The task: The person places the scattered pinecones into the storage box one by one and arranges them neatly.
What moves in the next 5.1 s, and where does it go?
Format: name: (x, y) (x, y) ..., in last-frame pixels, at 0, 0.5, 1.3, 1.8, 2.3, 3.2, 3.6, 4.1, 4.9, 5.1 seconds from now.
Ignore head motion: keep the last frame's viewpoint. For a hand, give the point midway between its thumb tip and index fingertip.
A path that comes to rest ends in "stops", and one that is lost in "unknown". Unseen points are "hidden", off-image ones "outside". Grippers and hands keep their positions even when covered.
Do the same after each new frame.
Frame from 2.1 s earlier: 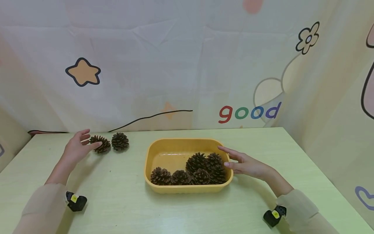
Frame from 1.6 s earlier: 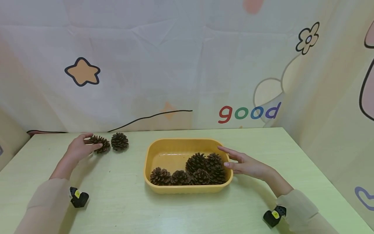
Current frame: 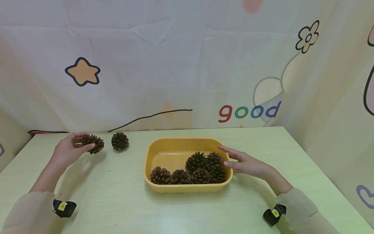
brown pinecone: (93, 144) (97, 144) (117, 146) (134, 148) (151, 149) (171, 151) (175, 156) (175, 160) stops
left hand: (100, 136) (101, 136) (122, 139) (138, 142) (155, 143) (175, 146) (181, 151) (182, 154) stops

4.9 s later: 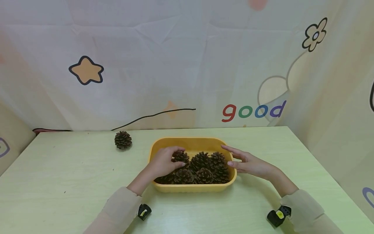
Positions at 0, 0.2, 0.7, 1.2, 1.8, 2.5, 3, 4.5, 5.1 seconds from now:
left hand: (188, 154) (188, 153) (187, 152) (186, 153) (187, 153) (186, 152) (185, 150) (139, 130) (128, 128)

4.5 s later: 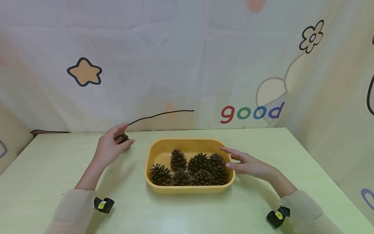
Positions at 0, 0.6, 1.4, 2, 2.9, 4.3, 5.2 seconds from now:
round brown pinecone: (122, 140) (122, 140) (121, 143) (121, 142) (125, 141) (146, 141) (160, 149)
left hand: (137, 132) (126, 129) (126, 134) (127, 136) (131, 135) (151, 135) (164, 143)

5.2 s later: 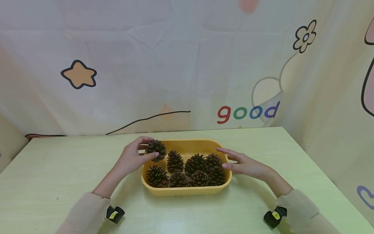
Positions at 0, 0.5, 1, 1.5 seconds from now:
round brown pinecone: (156, 151) (157, 154) (160, 159) (161, 161)
left hand: (160, 145) (163, 149) (166, 153) (167, 155)

